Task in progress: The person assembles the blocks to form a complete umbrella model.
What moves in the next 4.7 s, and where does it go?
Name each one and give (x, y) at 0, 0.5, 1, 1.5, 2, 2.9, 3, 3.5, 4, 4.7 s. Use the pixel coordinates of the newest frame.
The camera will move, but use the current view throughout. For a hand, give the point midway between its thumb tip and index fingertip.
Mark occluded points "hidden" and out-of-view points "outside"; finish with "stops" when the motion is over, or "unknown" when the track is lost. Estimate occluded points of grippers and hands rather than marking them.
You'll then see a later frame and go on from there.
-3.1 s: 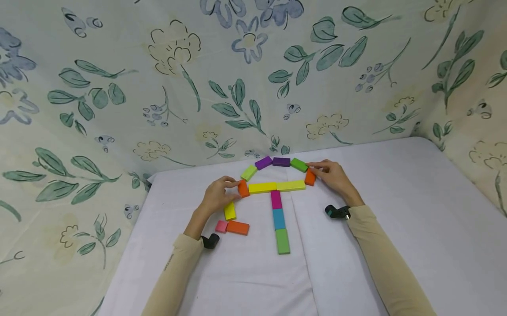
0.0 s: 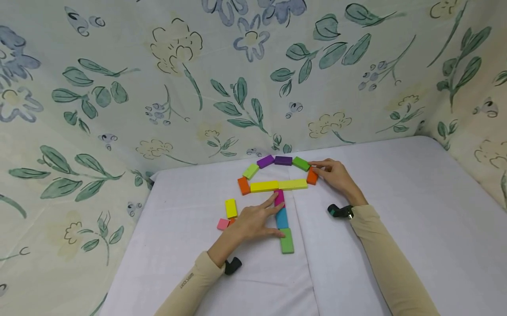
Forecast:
left hand: (289, 220) (284, 207) (272, 195) (274, 200) (287, 212) (294, 240) (295, 241) (295, 247) (294, 244) (246, 228)

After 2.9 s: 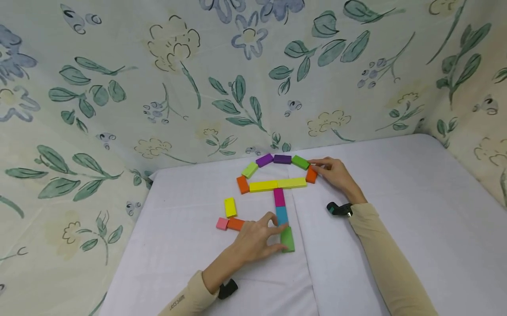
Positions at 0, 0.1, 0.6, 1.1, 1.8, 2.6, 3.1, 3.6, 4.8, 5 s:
orange rectangular block: (237, 225) (237, 225) (237, 225) (237, 225) (238, 226) (263, 245) (279, 264) (279, 261) stops
left hand: (293, 238) (294, 240) (294, 246) (293, 243) (245, 227) (266, 246) (283, 265) (277, 262) stops
right hand: (316, 165) (316, 165) (316, 165) (316, 165) (316, 165) (316, 165) (316, 165) (316, 165) (316, 171) (305, 197)

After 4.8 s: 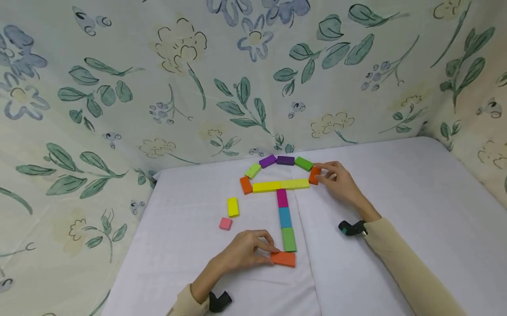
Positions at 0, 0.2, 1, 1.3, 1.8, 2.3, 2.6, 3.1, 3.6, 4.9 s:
short yellow block: (233, 206) (233, 206) (233, 206) (233, 206) (233, 206) (234, 207) (234, 209) (248, 230) (255, 243) (259, 247)
left hand: (281, 260) (281, 260) (274, 253) (239, 222) (228, 207) (238, 208) (239, 210) (253, 231) (261, 245) (264, 246)
right hand: (319, 172) (308, 198) (290, 255) stops

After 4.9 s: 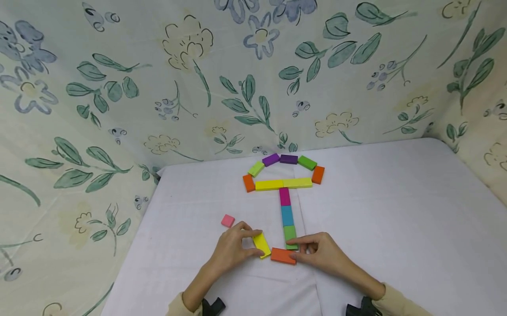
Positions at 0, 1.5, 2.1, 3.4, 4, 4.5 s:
small pink block: (228, 220) (229, 220) (234, 219) (252, 224) stops
left hand: (266, 244) (237, 220) (240, 220) (257, 226) stops

